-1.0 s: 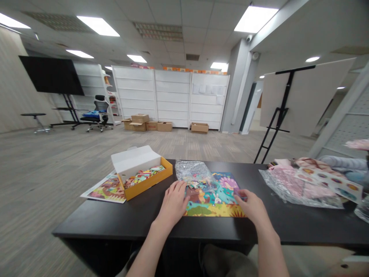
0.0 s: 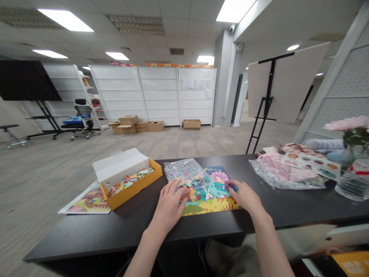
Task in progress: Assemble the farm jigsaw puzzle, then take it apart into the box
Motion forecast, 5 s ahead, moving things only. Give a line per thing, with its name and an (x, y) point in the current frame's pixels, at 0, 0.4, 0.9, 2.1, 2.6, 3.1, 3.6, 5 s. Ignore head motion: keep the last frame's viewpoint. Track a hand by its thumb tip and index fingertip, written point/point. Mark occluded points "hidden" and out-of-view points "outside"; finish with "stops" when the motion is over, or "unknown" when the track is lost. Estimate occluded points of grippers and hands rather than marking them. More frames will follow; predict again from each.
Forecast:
colorful jigsaw puzzle: (208, 195) (208, 194) (204, 195) (204, 197) (205, 197) (204, 198) (205, 196) (197, 199)
left hand: (183, 198)/(187, 191) (178, 200)/(184, 192) (185, 198)/(185, 182) (205, 214)/(205, 201) (203, 216)/(204, 210) (201, 212)/(203, 211) (216, 220)/(216, 207) (182, 198)/(181, 183)
right hand: (230, 187)/(228, 183) (233, 185)/(231, 183) (206, 184)/(205, 185) (224, 190)/(224, 190) (222, 193)/(223, 189) (222, 192)/(221, 187) (223, 193)/(223, 192) (202, 192)/(200, 189)

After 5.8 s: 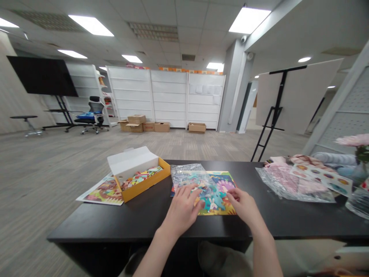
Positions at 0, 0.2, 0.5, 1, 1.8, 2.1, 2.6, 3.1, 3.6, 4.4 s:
colorful jigsaw puzzle: (206, 199) (207, 200) (207, 200) (206, 199) (208, 200) (205, 199) (194, 198) (199, 202) stops
left hand: (199, 201)/(202, 193) (209, 215)/(211, 210) (209, 213)/(211, 211) (209, 213)/(211, 210) (202, 202)/(204, 203) (184, 197)/(189, 184) (183, 201)/(188, 180) (199, 206)/(200, 207) (201, 209)/(202, 201) (203, 208)/(207, 197)
right hand: (226, 194)/(225, 196) (225, 200)/(225, 209) (223, 204)/(223, 210) (218, 202)/(219, 197) (223, 193)/(224, 191) (226, 184)/(224, 185) (196, 188)/(192, 184) (215, 198)/(213, 199) (213, 207)/(211, 202) (207, 211)/(206, 200)

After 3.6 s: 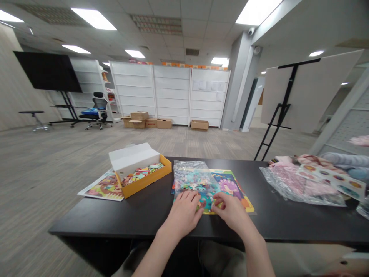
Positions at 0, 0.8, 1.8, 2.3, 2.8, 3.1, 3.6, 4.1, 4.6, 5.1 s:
colorful jigsaw puzzle: (203, 200) (202, 200) (202, 201) (201, 198) (196, 195) (198, 200) (196, 200) (197, 202) (200, 202) (195, 195)
left hand: (202, 208)/(203, 200) (204, 207)/(208, 196) (204, 209)/(204, 198) (191, 193)/(190, 186) (184, 194)/(187, 178) (192, 198)/(194, 198) (192, 207)/(193, 195) (198, 216)/(196, 199) (197, 206)/(195, 199) (185, 196)/(189, 179)
right hand: (214, 206)/(212, 201) (208, 210)/(207, 198) (209, 208)/(211, 198) (212, 194)/(212, 196) (197, 187)/(196, 175) (210, 198)/(208, 199) (200, 206)/(204, 205) (205, 209)/(207, 203) (208, 202)/(208, 201) (202, 189)/(201, 190)

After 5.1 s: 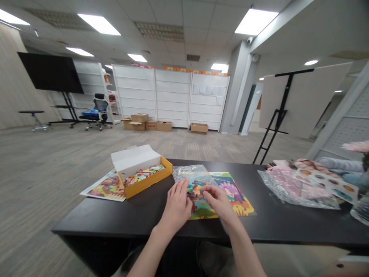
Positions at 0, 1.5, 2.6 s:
colorful jigsaw puzzle: (196, 196) (190, 206) (196, 200)
left hand: (186, 197)/(190, 180) (180, 199)/(185, 198) (183, 201)/(190, 182)
right hand: (203, 191)/(202, 191) (195, 214)/(199, 210) (205, 199)/(203, 202)

